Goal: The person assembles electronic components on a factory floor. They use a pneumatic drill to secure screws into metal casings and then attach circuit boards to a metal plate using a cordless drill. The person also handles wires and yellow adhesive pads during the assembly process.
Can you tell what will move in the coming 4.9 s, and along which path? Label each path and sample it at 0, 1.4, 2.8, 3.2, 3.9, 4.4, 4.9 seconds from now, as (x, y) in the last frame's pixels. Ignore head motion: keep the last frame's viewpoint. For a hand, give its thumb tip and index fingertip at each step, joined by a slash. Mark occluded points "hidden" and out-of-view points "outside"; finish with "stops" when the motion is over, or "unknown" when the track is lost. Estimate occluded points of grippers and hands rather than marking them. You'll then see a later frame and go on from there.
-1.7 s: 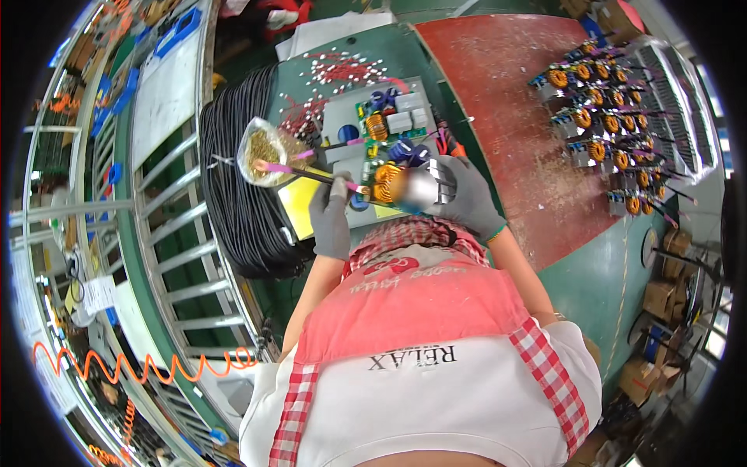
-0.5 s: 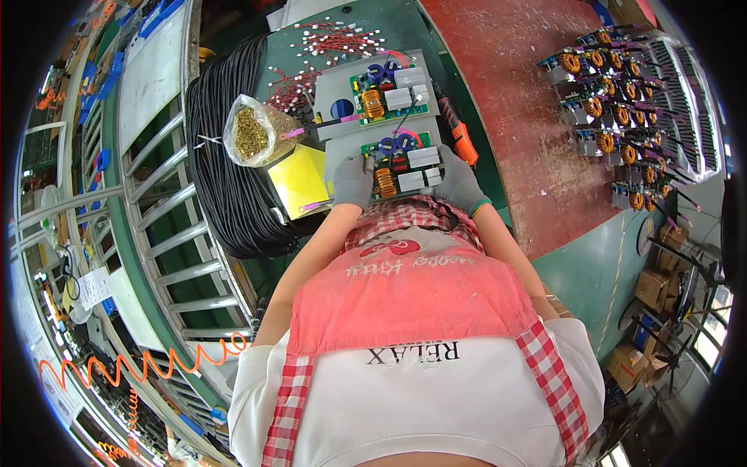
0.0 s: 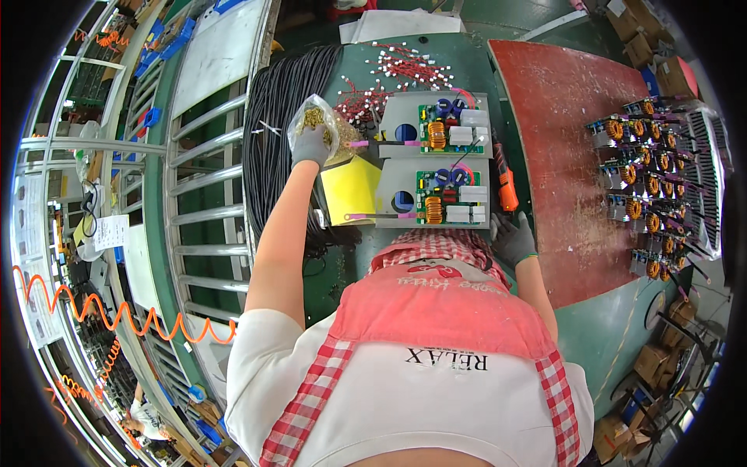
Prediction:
orange and black electric screwdriver: (505, 183) (538, 156) (608, 256) (575, 224) (542, 155) (485, 128) (476, 131)
left hand: (327, 139)/(321, 131) (307, 122)/(309, 114) (441, 167)/(453, 174) (422, 168)/(435, 166) (414, 169)/(429, 167) (432, 185)/(417, 180) (434, 185)/(417, 178)
right hand: (520, 212)/(499, 213) (532, 138)/(543, 136) (650, 314)/(672, 235) (630, 271)/(629, 180) (575, 151)/(547, 100) (461, 123)/(461, 104) (448, 130)/(448, 110)

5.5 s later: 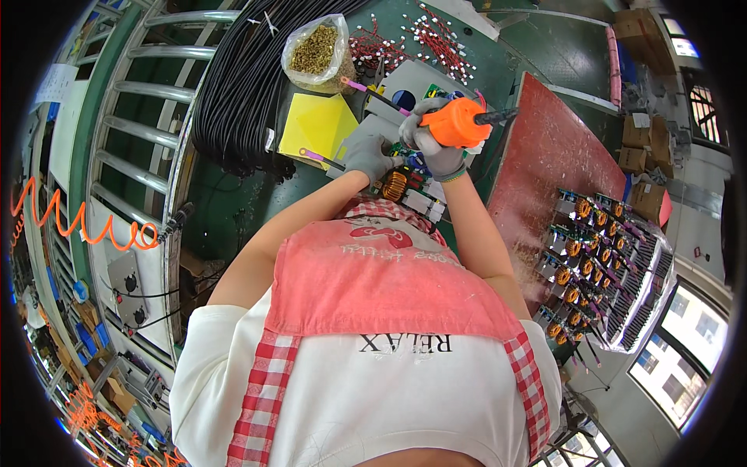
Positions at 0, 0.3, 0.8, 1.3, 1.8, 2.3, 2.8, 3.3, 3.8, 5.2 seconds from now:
orange and black electric screwdriver: (449, 125) (506, 163) (498, 330) (484, 350) (496, 290) (499, 269) (488, 265) (472, 240) (495, 298) (443, 259)
left hand: (399, 162)/(386, 147) (388, 147)/(389, 141) (402, 181)/(406, 194) (406, 202)/(406, 215) (407, 219)/(407, 225) (414, 204)/(418, 209) (414, 210)/(415, 210) (416, 206)/(417, 206) (405, 214)/(414, 216) (364, 194)/(376, 209)
right hand: (409, 130)/(416, 109) (472, 149)/(485, 119) (508, 363)/(544, 316) (490, 377)/(523, 333) (491, 279)/(513, 259) (489, 254)/(508, 241) (463, 247)/(483, 233) (442, 230)/(454, 218) (480, 289)/(501, 255) (426, 250)/(444, 217)

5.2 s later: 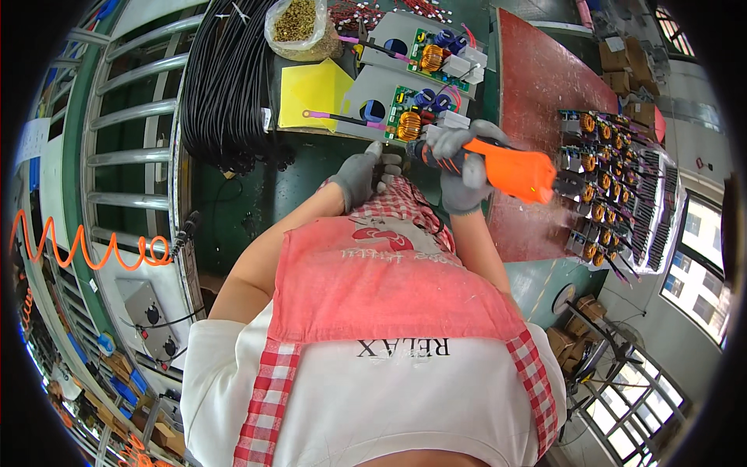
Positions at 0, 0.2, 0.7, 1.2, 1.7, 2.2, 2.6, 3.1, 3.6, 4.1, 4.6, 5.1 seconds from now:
orange and black electric screwdriver: (490, 165) (468, 140) (443, 126) (467, 103) (576, 183) (591, 177) (593, 160) (585, 140) (545, 117) (542, 113) (529, 95) (596, 86)
left hand: (379, 145)/(395, 157) (368, 135)/(381, 147) (374, 141)/(379, 143) (380, 146)/(389, 146) (423, 125)/(438, 127) (440, 126)/(447, 122) (444, 122)/(451, 117) (446, 120)/(453, 112) (411, 104)/(420, 98) (395, 98)/(403, 88) (398, 78)/(405, 83) (418, 52)/(429, 67)
right hand: (472, 158)/(479, 123) (445, 133)/(455, 105) (400, 131)/(404, 109) (431, 105)/(435, 84) (588, 201)/(598, 155) (601, 187)/(601, 153) (599, 166)/(598, 131) (583, 139)/(580, 107) (524, 101)/(538, 87) (518, 100)/(532, 85) (502, 91)/(507, 72) (608, 109)/(595, 59)

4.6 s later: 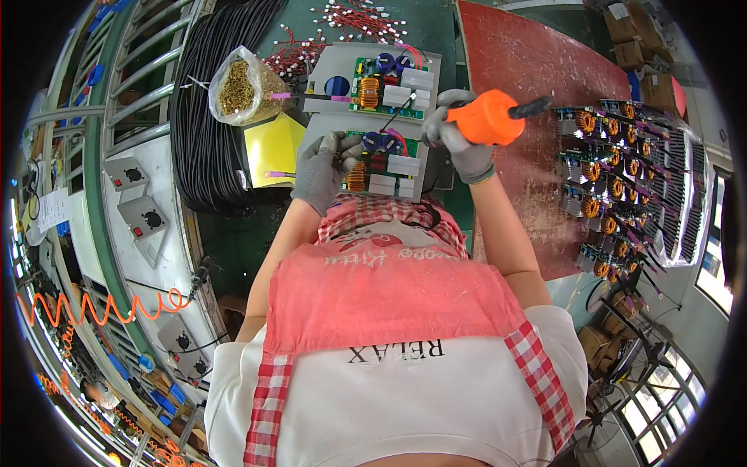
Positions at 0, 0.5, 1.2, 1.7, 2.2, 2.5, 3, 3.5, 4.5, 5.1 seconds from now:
orange and black electric screwdriver: (476, 121) (501, 128) (410, 18) (405, 16) (393, 14) (394, 11) (484, 48) (551, 146) (535, 151) (506, 123)
left hand: (331, 133)/(344, 133) (340, 103)/(355, 116) (347, 70)/(362, 91) (376, 80)/(359, 79) (377, 81)/(361, 79) (377, 80)/(360, 78) (353, 70)/(369, 68) (384, 84)/(395, 102) (411, 128)/(418, 142) (370, 153)/(383, 145)
right hand: (440, 125)/(442, 99) (521, 170)/(504, 73) (415, 24)/outside (415, 6)/outside (360, 25)/(367, 4) (360, 23)/(362, 2) (518, 66)/outside (580, 190)/(586, 108) (528, 146)/(537, 106) (475, 104)/(496, 88)

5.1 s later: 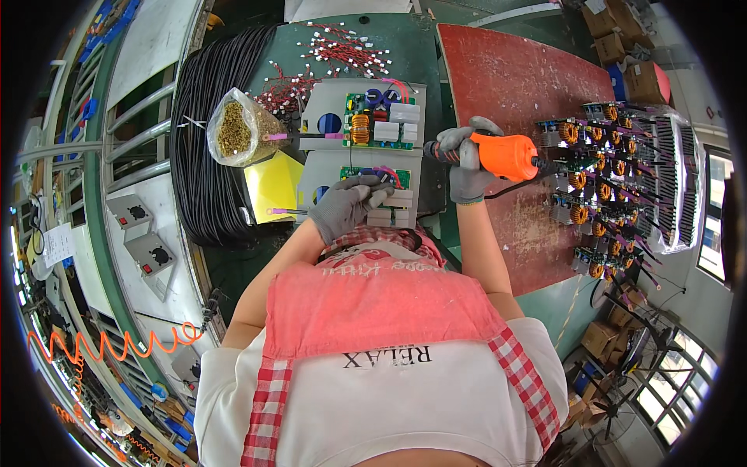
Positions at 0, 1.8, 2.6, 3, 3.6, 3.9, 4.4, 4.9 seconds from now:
orange and black electric screwdriver: (489, 154) (399, 165) (366, 116) (367, 116) (343, 107) (337, 128) (392, 148) (451, 131)
left hand: (365, 189)/(376, 180) (330, 155)/(343, 162) (321, 175)/(330, 168) (319, 171)/(328, 166) (323, 161)/(333, 164) (324, 155)/(334, 158) (331, 141)/(340, 151) (345, 131)/(357, 137)
right hand: (460, 138)/(478, 120) (439, 194)/(410, 113) (362, 111)/(362, 86) (356, 120)/(360, 90) (329, 131)/(323, 112) (340, 132)/(328, 96) (405, 165)/(390, 106) (465, 151)/(460, 90)

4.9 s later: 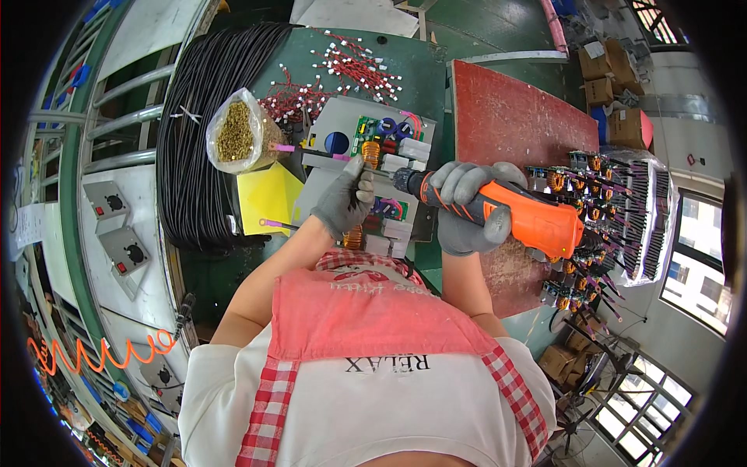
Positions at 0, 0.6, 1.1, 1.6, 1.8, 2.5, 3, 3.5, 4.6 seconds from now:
orange and black electric screwdriver: (498, 207) (502, 138) (493, 118) (510, 154) (519, 168) (499, 233) stops
left hand: (356, 157)/(367, 165) (309, 164)/(303, 177) (308, 162)/(301, 174) (284, 169)/(288, 167) (255, 190)/(257, 177) (232, 174)/(236, 163) (303, 213)/(310, 209) (313, 221)/(316, 218) (295, 215)/(289, 213)
right hand: (499, 219)/(504, 164) (483, 122)/(497, 110) (468, 111)/(475, 98) (518, 135)/(522, 132) (548, 168)/(540, 163) (493, 219)/(489, 210) (287, 220)/(303, 222) (309, 213)/(318, 211) (315, 135)/(325, 138)

